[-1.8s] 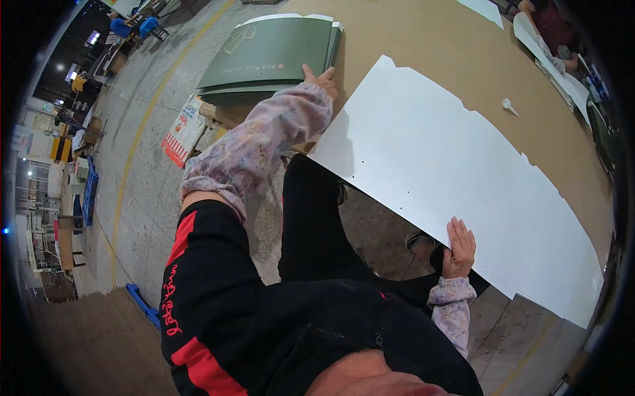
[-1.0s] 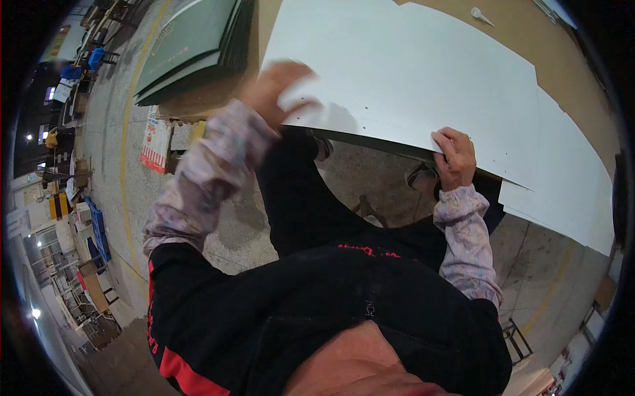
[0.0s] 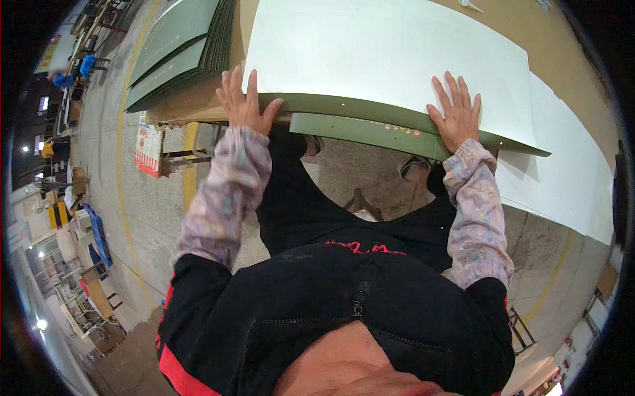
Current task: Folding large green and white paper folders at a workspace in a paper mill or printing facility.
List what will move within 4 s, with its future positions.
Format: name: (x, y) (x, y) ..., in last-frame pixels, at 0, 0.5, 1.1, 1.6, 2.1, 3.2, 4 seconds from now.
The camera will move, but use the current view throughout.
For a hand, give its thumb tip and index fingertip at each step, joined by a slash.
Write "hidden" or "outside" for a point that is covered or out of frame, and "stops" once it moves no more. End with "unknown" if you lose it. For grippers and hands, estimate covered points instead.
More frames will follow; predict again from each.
green and white paper folder sheet: (392, 59) (391, 60) (463, 72) (453, 79) (352, 59) (356, 71) (353, 71)
left hand: (283, 102)/(264, 74) (368, 106)/(366, 107) (387, 112)/(406, 79) (426, 43)/(401, 5) (386, 163)/(383, 105) (441, 173)/(449, 126) (439, 173)/(439, 168)
right hand: (429, 107)/(435, 80) (424, 105)/(430, 78) (418, 135)/(426, 122) (444, 118)/(437, 108) (393, 108)/(388, 105) (486, 137)/(483, 128) (450, 133)/(450, 96)

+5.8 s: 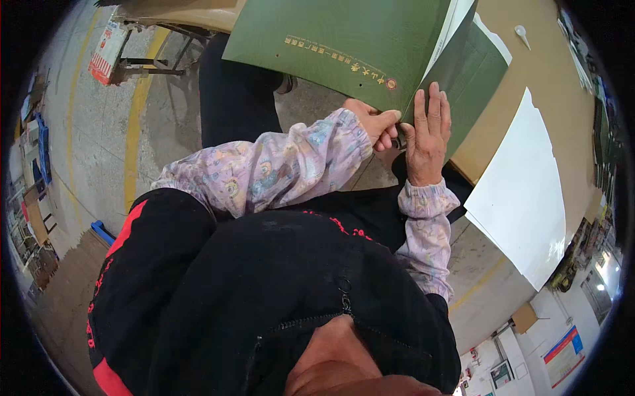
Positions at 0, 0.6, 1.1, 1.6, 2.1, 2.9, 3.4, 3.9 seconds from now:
green and white paper folder sheet: (347, 40) (343, 43) (344, 35) (345, 32) (347, 35) (344, 38) (347, 29) (371, 31)
left hand: (400, 113)/(394, 131) (395, 117)/(389, 135) (395, 117)/(392, 130) (392, 120)/(388, 132) (396, 121)/(392, 135) (396, 122)/(388, 142) (391, 125)/(385, 141) (404, 130)/(400, 145)
right hand: (405, 123)/(419, 91) (403, 124)/(412, 92) (408, 112)/(418, 79) (423, 81)/(439, 49) (427, 75)/(434, 48) unknown

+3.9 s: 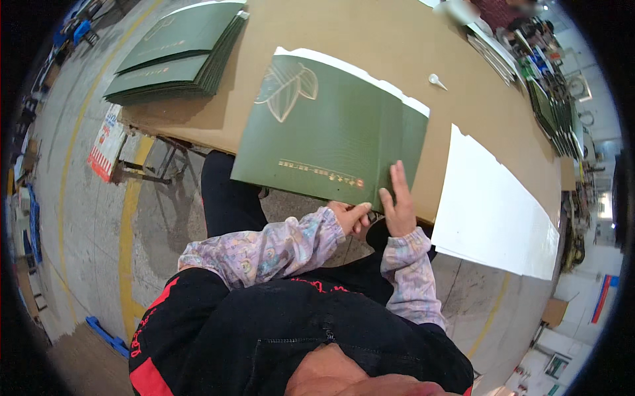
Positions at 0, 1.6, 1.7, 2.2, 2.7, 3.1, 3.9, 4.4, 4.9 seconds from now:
green and white paper folder sheet: (327, 134) (181, 35) stops
green and white paper folder sheet: (491, 208) (330, 116) (334, 117) (354, 121) (353, 115) (362, 127) (368, 134) (415, 149) (405, 148)
left hand: (368, 203)/(368, 215) (237, 137)/(234, 130) (238, 138)/(229, 127) (314, 182)/(313, 174) (333, 177)/(337, 151) (242, 146)/(204, 127) (326, 168)/(313, 139) (353, 192)/(367, 149) (370, 164)/(372, 128)
right hand: (383, 191)/(394, 166) (368, 202)/(369, 189) (377, 198)/(377, 188) (377, 198)/(380, 197) (352, 171)/(355, 147) (389, 179)/(400, 155) (391, 171)/(401, 149) (399, 193)/(396, 182) (388, 186)/(388, 173)

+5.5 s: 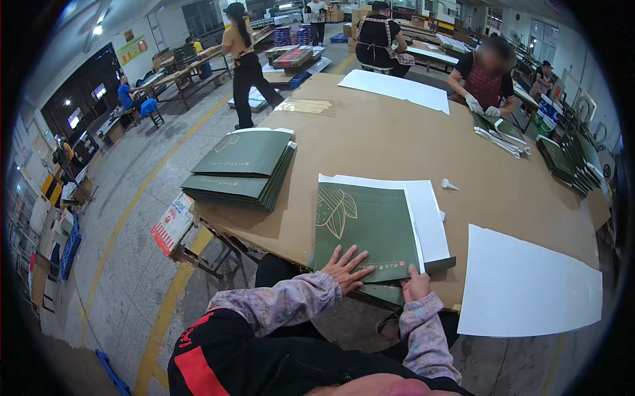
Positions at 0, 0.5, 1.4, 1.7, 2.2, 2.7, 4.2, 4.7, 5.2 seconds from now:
green and white paper folder sheet: (372, 230) (356, 236) (363, 234) (357, 233) (347, 231) (345, 231) (341, 242) stops
left hand: (360, 285)/(372, 267) (384, 305)/(395, 277) (387, 313)/(407, 288) (383, 314)/(400, 289) (386, 309)/(388, 301) (371, 272)/(379, 280) (376, 280)/(375, 289) (378, 281)/(376, 293) (379, 281)/(378, 294)
right hand: (406, 266)/(404, 261) (440, 290)/(431, 287) (418, 291)/(424, 279) (405, 289)/(419, 265) (404, 292)/(408, 262) (405, 292)/(405, 262) (389, 291)/(391, 265) stops

